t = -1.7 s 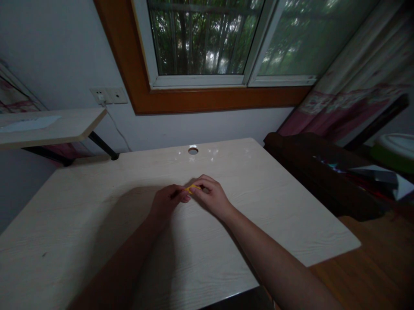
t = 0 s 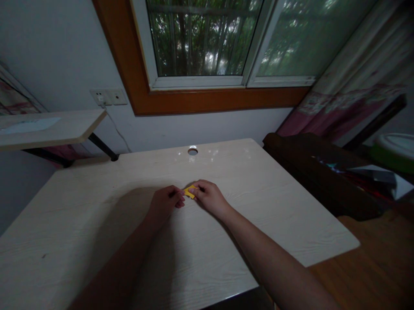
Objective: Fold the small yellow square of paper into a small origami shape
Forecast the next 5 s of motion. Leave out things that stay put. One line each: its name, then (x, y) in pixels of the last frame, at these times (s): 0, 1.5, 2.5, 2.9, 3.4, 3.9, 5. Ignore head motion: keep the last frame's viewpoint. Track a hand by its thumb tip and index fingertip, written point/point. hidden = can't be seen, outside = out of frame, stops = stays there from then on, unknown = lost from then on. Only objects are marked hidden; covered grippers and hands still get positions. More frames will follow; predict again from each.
left hand: (184, 192)/(184, 198) (183, 194)/(186, 198) (182, 192)/(184, 197) (176, 191)/(178, 194) (183, 195)/(181, 189) (179, 194)/(180, 197) (182, 196)/(183, 198)
right hand: (190, 190)/(190, 193) (188, 192)/(189, 195) (191, 190)/(188, 192) (193, 188)/(192, 190) (193, 192)/(191, 192) (190, 198)/(188, 202) (190, 197)/(187, 198)

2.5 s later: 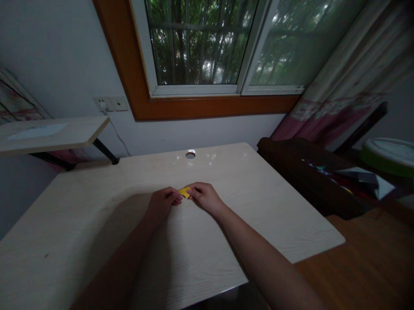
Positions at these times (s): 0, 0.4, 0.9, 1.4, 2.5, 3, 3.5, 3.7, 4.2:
left hand: (179, 192)/(181, 197) (174, 191)/(176, 194) (180, 194)/(179, 190) (177, 194)/(178, 197) (179, 196)/(180, 198) (177, 193)/(179, 195) (177, 192)/(178, 198) (178, 193)/(179, 197) (179, 194)/(178, 183)
right hand: (188, 190)/(186, 193) (190, 189)/(189, 191) (190, 192)/(188, 192) (187, 198)/(186, 202) (187, 196)/(184, 198) (188, 196)/(185, 199) (185, 197)/(185, 197) (186, 196)/(185, 191) (185, 199)/(183, 198)

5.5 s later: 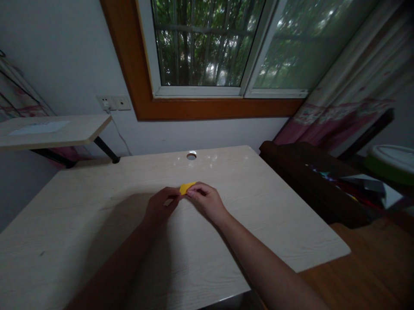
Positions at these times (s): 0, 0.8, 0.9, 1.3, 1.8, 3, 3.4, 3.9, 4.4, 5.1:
left hand: (180, 197)/(179, 195) (181, 196)/(182, 199) (181, 197)/(182, 200) (183, 199)/(183, 201) (183, 197)/(185, 202) stops

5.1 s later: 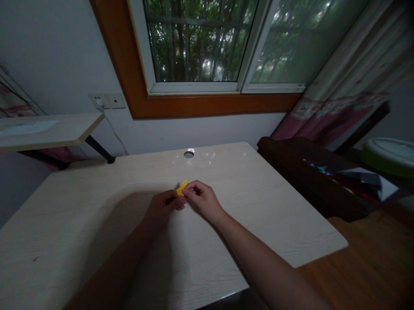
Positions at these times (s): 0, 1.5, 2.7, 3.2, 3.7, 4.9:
right hand: (185, 192)/(185, 192) (185, 191)/(191, 184) (186, 190)/(190, 178) (187, 190)/(190, 177) (186, 192)/(188, 179) (188, 191)/(191, 176)

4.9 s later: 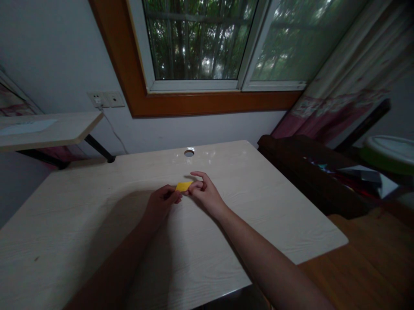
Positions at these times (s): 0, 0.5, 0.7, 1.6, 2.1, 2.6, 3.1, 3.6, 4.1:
folded yellow paper: (184, 186) (185, 186) (185, 186) (182, 192) (180, 195) (178, 192) (179, 192) (180, 190) (181, 194)
left hand: (180, 193)/(180, 196) (181, 193)/(182, 197) (179, 192)/(182, 196) (184, 199)/(182, 202) (181, 194)/(180, 197) (176, 189)/(175, 191) (178, 190)/(178, 190) (177, 191)/(177, 185) (180, 194)/(181, 191)
right hand: (189, 190)/(192, 175) (187, 191)/(190, 177) (188, 190)/(191, 176) (187, 190)/(191, 178) (184, 194)/(188, 188) (183, 198)/(180, 193) (185, 196)/(181, 193) (186, 193)/(183, 193) (184, 195)/(185, 194)

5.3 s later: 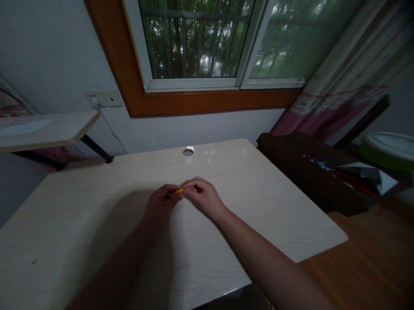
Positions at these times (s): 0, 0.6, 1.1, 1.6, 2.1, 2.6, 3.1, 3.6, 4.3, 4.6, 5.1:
folded yellow paper: (180, 191) (181, 189) (182, 190) (183, 194) (183, 196) (182, 194) (182, 194) stops
left hand: (181, 195)/(180, 190) (180, 193)/(177, 190) (181, 193)/(180, 192) (184, 195)/(184, 197) (185, 195)/(183, 199) (183, 193)/(183, 197) (183, 195)/(183, 199) (184, 197)/(183, 201) stops

